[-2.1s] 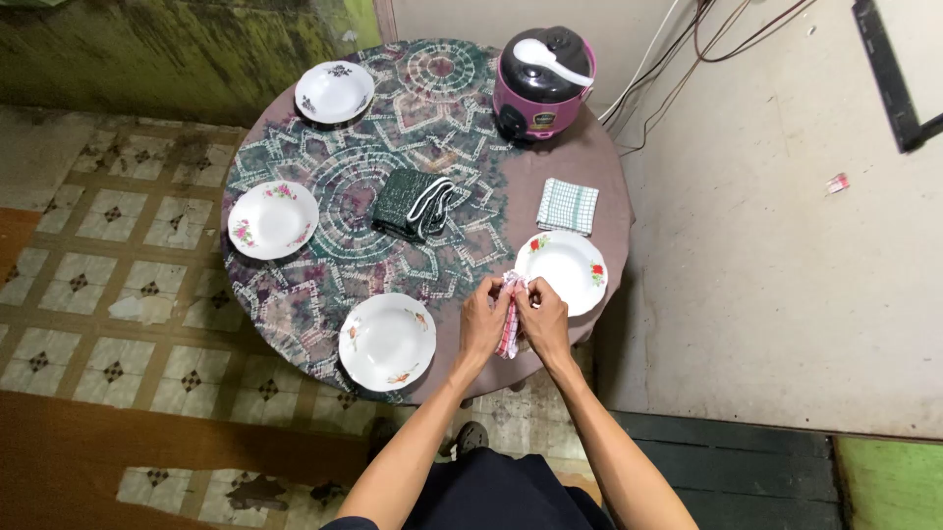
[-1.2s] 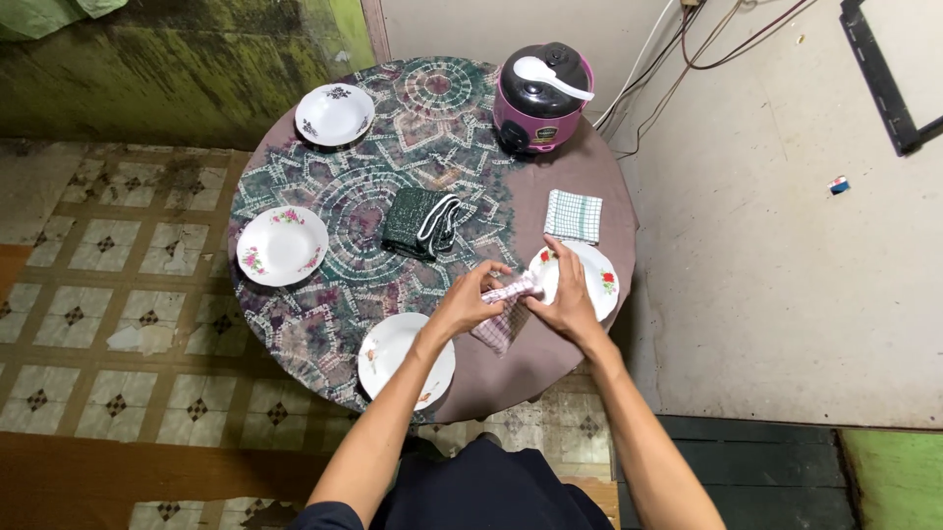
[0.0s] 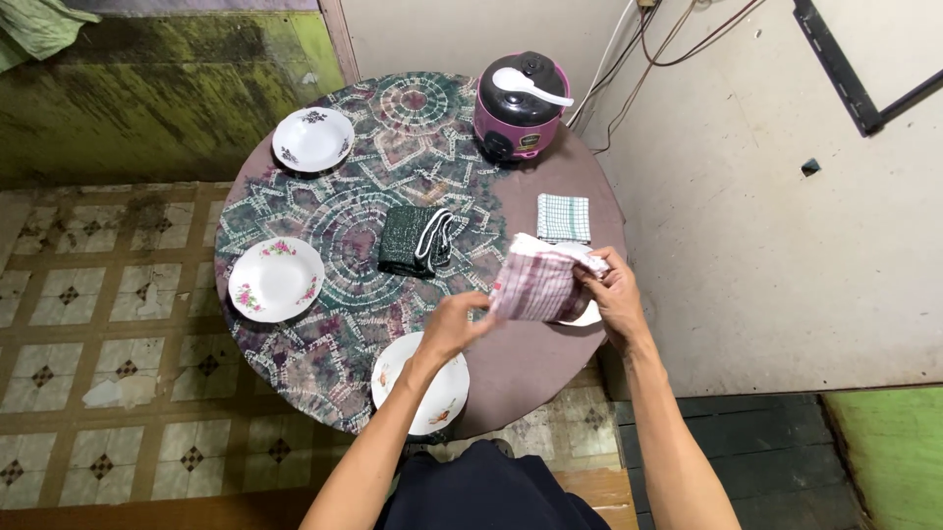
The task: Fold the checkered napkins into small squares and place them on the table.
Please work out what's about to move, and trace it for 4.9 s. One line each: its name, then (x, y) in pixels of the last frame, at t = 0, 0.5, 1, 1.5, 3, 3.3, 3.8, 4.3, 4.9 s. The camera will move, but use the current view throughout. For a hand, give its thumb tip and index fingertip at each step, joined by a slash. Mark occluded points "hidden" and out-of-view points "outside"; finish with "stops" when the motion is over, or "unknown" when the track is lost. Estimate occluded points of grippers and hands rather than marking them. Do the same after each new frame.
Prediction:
pink and white checkered napkin: (539, 281) (550, 298) (555, 291) (553, 283) (534, 299) (525, 293) (522, 305) (511, 322) (359, 353)
left hand: (498, 316)/(495, 309) (533, 297)/(521, 277) (543, 309)/(545, 278) (516, 274)/(514, 272) (520, 305)/(513, 290) (487, 263)/(488, 270) (472, 265)/(488, 286) (478, 300)/(472, 326) (331, 321)/(336, 331)
right hand: (577, 270)/(581, 262) (576, 288)/(581, 278) (582, 287)/(585, 276) (585, 277)/(588, 270) (554, 283)/(552, 283) (555, 282)/(550, 278) (568, 266)/(556, 274) (547, 276)/(542, 294) (391, 299)/(392, 323)

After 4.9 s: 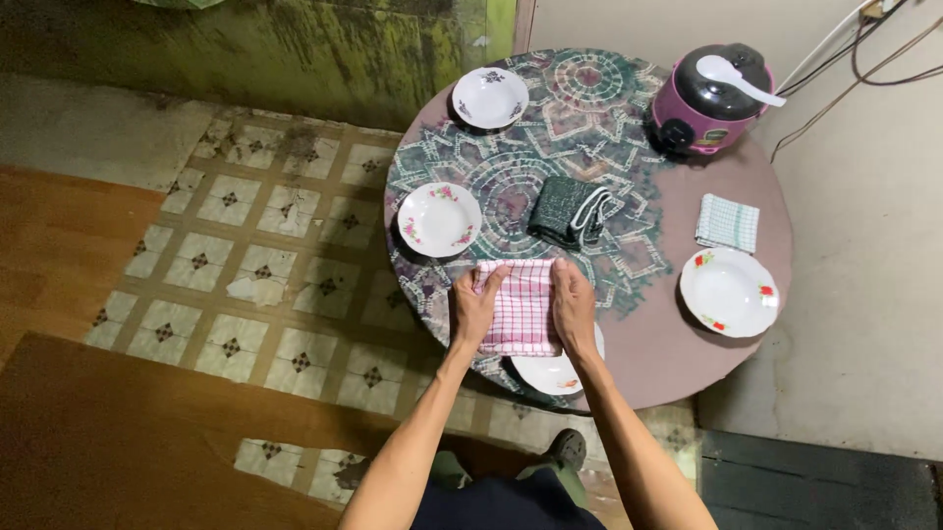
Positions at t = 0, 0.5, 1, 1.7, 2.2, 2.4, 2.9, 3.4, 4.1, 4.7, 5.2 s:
pink and white checkered napkin: (520, 306) (473, 284) (497, 220) (504, 197) (473, 166) (467, 167) (464, 143) (462, 142) (462, 142) (462, 142) hidden
left hand: (505, 269)/(502, 281) (465, 247)/(464, 249) (483, 202)/(482, 226) (491, 198)/(492, 190) (459, 172)/(464, 177) (454, 172)/(458, 171) (449, 154)/(446, 137) (464, 165)/(472, 137) (480, 159)/(488, 126) (649, 428)/(699, 398) outside
right hand: (560, 263)/(552, 286) (521, 252)/(520, 276) (544, 190)/(540, 210) (541, 188)/(527, 211) (495, 173)/(491, 177) (493, 181)/(499, 177) (487, 155)/(504, 147) (467, 163)/(488, 142) (530, 201)/(563, 187) (668, 527)/outside outside

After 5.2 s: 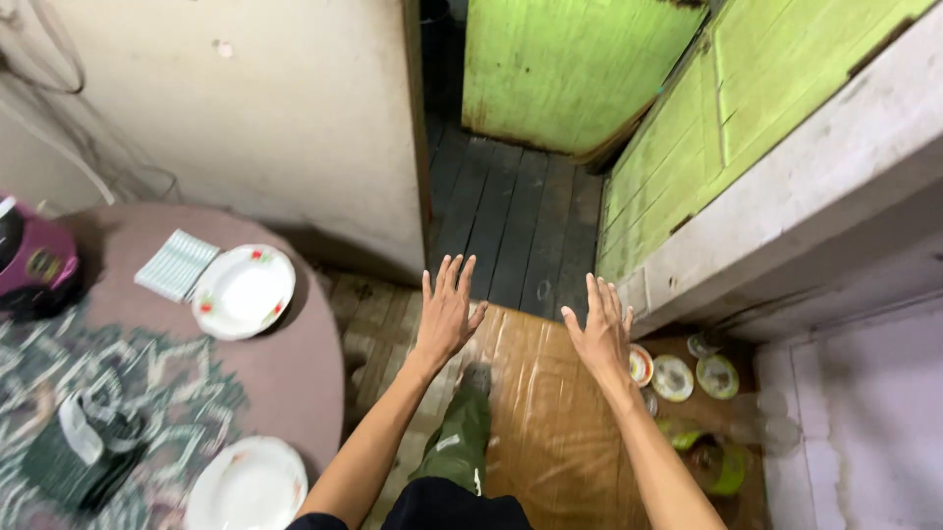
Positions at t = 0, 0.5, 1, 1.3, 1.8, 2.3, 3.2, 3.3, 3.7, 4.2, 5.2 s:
checkered napkin with red border stripes: hidden hidden (217, 81) (217, 81) (217, 81) (217, 81) (160, 58) (177, 54) (267, 47) (372, 73) (537, 255)
left hand: (484, 303)/(469, 257) (531, 157)/(519, 116) (512, 76)/(484, 44) (472, 45)/(442, 18) (381, 4)/outside (270, 35)/(241, 32) (163, 51)/(158, 62) (173, 44)/(173, 54) (265, 15)/(275, 32) (367, 24)/(378, 40) (532, 222)/(543, 244)
right hand: (566, 312)/(592, 276) (583, 149)/(601, 115) (557, 67)/(567, 38) (517, 22)/outside outside outside (159, 48)/(146, 49) (161, 41)/(154, 47) (243, 33)/(240, 38) (364, 55)/(368, 67) (528, 230)/(531, 231)

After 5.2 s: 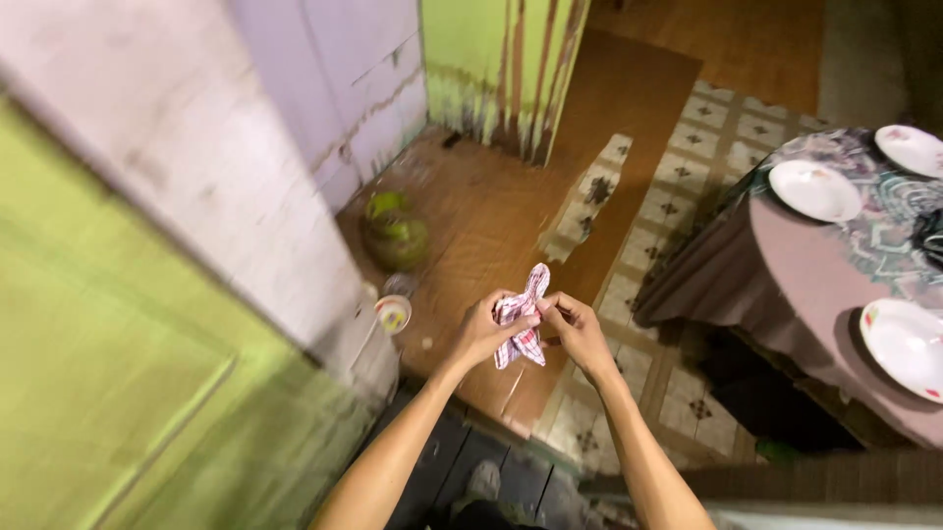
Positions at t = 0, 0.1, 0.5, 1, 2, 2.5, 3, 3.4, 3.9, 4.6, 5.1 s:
checkered napkin with red border stripes: (522, 318) (539, 284) (600, 205) (692, 131) (928, 104) outside outside (892, 80) (872, 85) (860, 77) (842, 92)
left hand: (535, 319)/(522, 304) (538, 277)/(533, 268) (580, 176)/(581, 176) (660, 109)/(663, 112) outside outside outside/(942, 100) (921, 75)/(918, 82) (913, 70)/(909, 74) (911, 62)/(911, 70) (870, 85)/(895, 80)
right hand: (544, 304)/(537, 313) (566, 271)/(557, 280) (655, 189)/(659, 174) (749, 121)/(744, 121) outside outside outside (925, 76)/(921, 85) (918, 94)/(919, 94) (875, 81)/(878, 94) (895, 98)/(879, 113)

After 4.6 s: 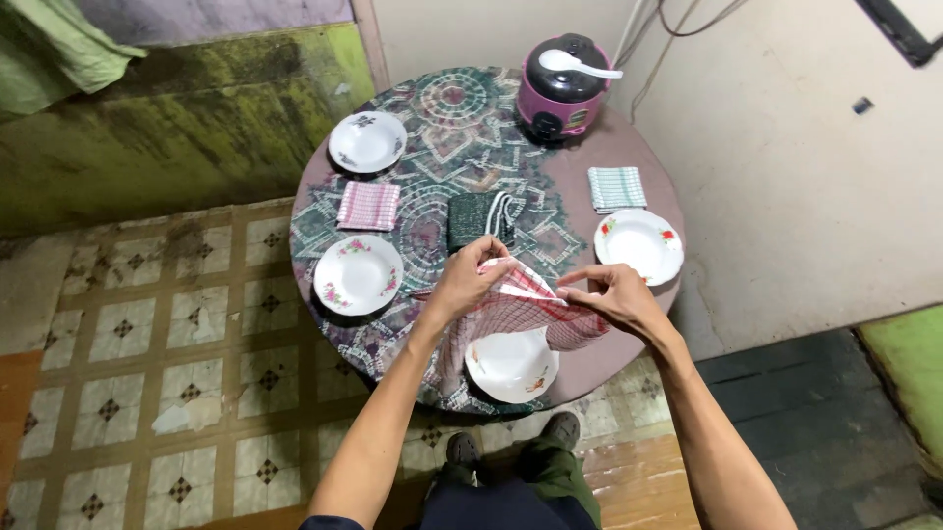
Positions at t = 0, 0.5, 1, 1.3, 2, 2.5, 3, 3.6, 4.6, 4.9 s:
checkered napkin with red border stripes: (519, 308) (623, 328) (783, 385) (815, 392) (836, 386) (880, 443) (875, 444) (833, 425) (863, 407) (856, 411)
left hand: (514, 262)/(504, 259) (586, 300)/(582, 277) (658, 260)/(673, 251) (671, 280)/(676, 274) (720, 228)/(715, 217) outside (934, 367)/outside (724, 220)/(757, 207) (755, 221)/(752, 228) (757, 230)/(752, 235)
right hand: (563, 294)/(563, 287) (710, 283)/(703, 292) outside/(928, 388) outside outside outside outside outside outside outside

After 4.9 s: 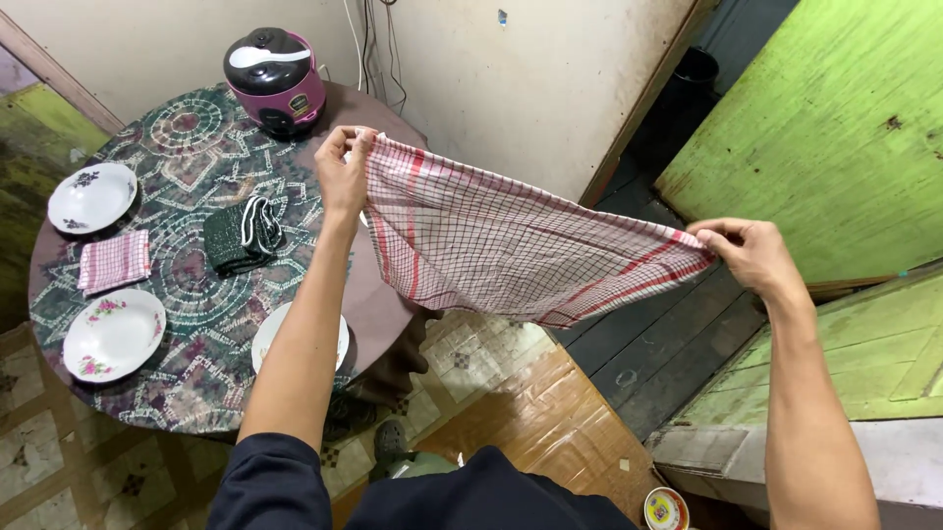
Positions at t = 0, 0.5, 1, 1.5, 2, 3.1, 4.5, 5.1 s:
checkered napkin with red border stripes: (519, 240) (523, 264) (536, 276) (560, 295) (551, 319) (490, 321) (506, 269) (497, 280)
left hand: (366, 130)/(373, 136) (364, 151)/(367, 157) (375, 169)/(377, 174) (431, 219)/(431, 228) (559, 253)/(563, 250) (519, 256)/(519, 248) (434, 231)/(436, 224) (427, 229)/(427, 226)
right hand: (699, 232)/(694, 226) (694, 290)/(682, 285) (712, 254)/(717, 265) (716, 255)/(721, 251) (596, 266)/(585, 262) (531, 267)/(534, 260) (596, 247)/(597, 238) (591, 258)/(592, 241)

